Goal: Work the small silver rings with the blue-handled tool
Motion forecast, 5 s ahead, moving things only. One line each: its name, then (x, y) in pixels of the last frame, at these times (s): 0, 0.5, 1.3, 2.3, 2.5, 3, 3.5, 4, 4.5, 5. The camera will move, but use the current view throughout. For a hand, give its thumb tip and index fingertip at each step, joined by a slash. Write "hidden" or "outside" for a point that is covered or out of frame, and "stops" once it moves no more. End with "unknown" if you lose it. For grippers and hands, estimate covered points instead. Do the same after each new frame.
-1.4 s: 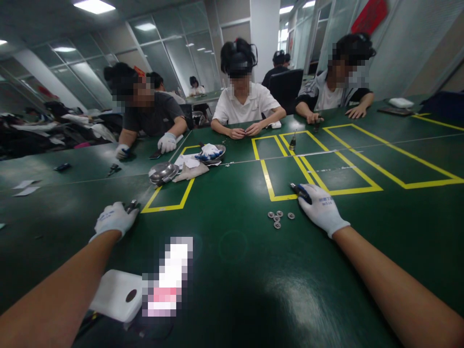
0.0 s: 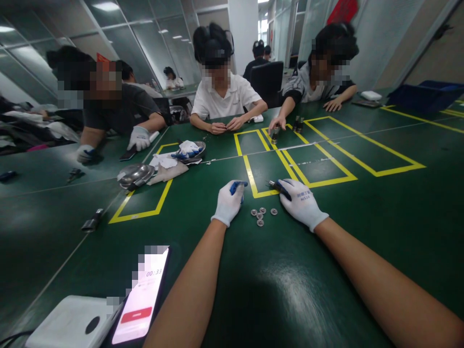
black flashlight body: (280, 189) (281, 189) (268, 195) (251, 191) stops
small silver ring: (274, 211) (274, 211) hidden hidden (266, 192) (262, 194) (259, 192) stops
left hand: (246, 182)/(246, 186) (250, 187)/(250, 185) (265, 202)/(268, 184) (258, 196)/(253, 186) (258, 196)/(257, 186) stops
right hand: (282, 194)/(277, 183) (281, 192)/(277, 182) (273, 193)/(268, 187) (271, 198)/(268, 190) (272, 197)/(267, 189) (269, 200)/(265, 194) (267, 202)/(260, 195) (264, 207)/(256, 196) stops

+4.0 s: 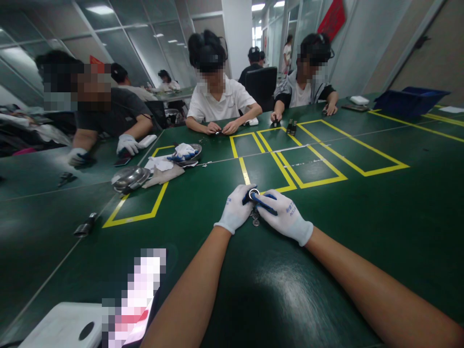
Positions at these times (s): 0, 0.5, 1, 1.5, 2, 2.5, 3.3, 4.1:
black flashlight body: (250, 195) (250, 194) (249, 194) (249, 194) (250, 194) (250, 193) (251, 194) (262, 196)

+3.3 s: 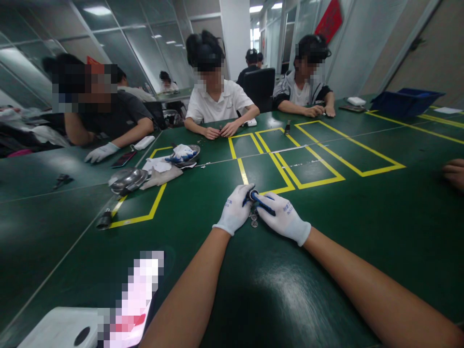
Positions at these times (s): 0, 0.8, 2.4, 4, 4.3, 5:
black flashlight body: (106, 219) (106, 219) (94, 217) (61, 229) stops
black flashlight body: (250, 195) (261, 197) (267, 192) stops
black flashlight body: (102, 220) (102, 220) hidden hidden (121, 204) (96, 215)
left hand: (251, 199)/(256, 186) (256, 206)/(261, 191) (103, 220)/(92, 219) (142, 190)/(132, 185) (127, 204)/(127, 194) unknown
right hand: (259, 208)/(251, 196) (260, 205)/(256, 193) (265, 197)/(266, 190) stops

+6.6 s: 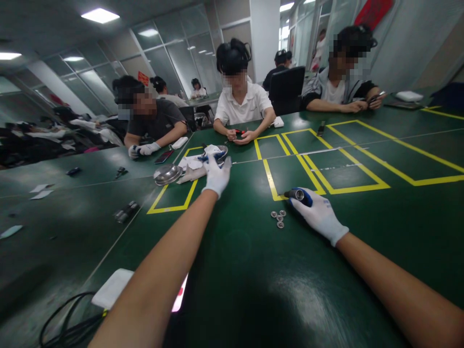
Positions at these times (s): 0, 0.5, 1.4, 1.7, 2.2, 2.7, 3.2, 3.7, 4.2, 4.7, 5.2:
black flashlight body: (294, 194) (294, 193) (273, 191) (276, 193) (277, 196) (277, 194) (273, 192) stops
left hand: (236, 159)/(226, 157) (266, 184)/(267, 186) (275, 198)/(279, 185) (281, 201)/(282, 188) (279, 200)/(282, 189) (279, 199)/(283, 189) (280, 195)/(280, 186) stops
right hand: (292, 198)/(293, 192) (293, 198)/(292, 191) (289, 209)/(284, 208) (287, 212)/(284, 214) (287, 211)/(283, 212) (287, 210)/(283, 212) (294, 202)/(290, 201) (302, 200)/(299, 199) (304, 198)/(302, 197) (303, 196)/(301, 191) (306, 198)/(304, 194)

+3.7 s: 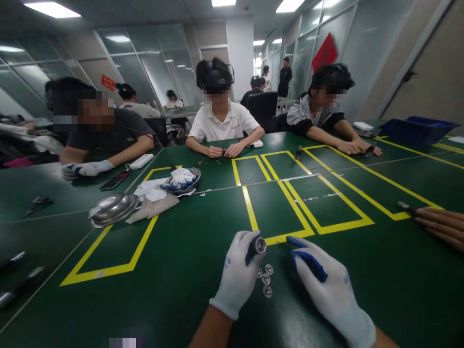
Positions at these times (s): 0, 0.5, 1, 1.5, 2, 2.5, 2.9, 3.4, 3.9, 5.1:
black flashlight body: (257, 246) (259, 249) (257, 244) (257, 247) (254, 240) (252, 232) (251, 230) (251, 233) (254, 240) (254, 245)
left hand: (263, 248)/(262, 234) (264, 250)/(263, 234) (264, 247)/(262, 233) (264, 250)/(261, 236) (263, 245)/(259, 232) (261, 236)/(255, 224) (261, 237)/(254, 223) (262, 237)/(255, 224) (266, 248)/(258, 231) (263, 253)/(259, 236)
right hand: (295, 259)/(290, 253) (298, 255)/(293, 248) (297, 254)/(291, 241) (299, 255)/(295, 243) (300, 249)/(293, 240) (294, 243)/(289, 235) (301, 243)/(295, 235) (297, 239)/(292, 236) (290, 241)/(303, 257) (280, 254)/(286, 262)

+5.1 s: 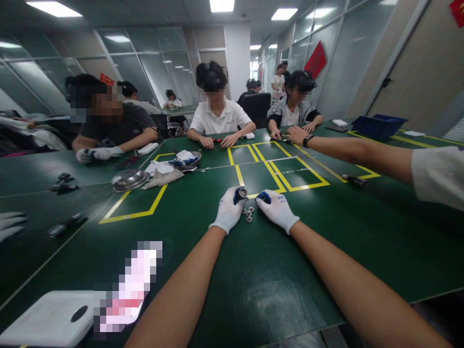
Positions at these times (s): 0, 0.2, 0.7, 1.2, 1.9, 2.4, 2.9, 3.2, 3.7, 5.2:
right hand: (257, 198)/(261, 204) (258, 198)/(261, 203) (256, 197)/(252, 197) (251, 201)/(245, 194) stops

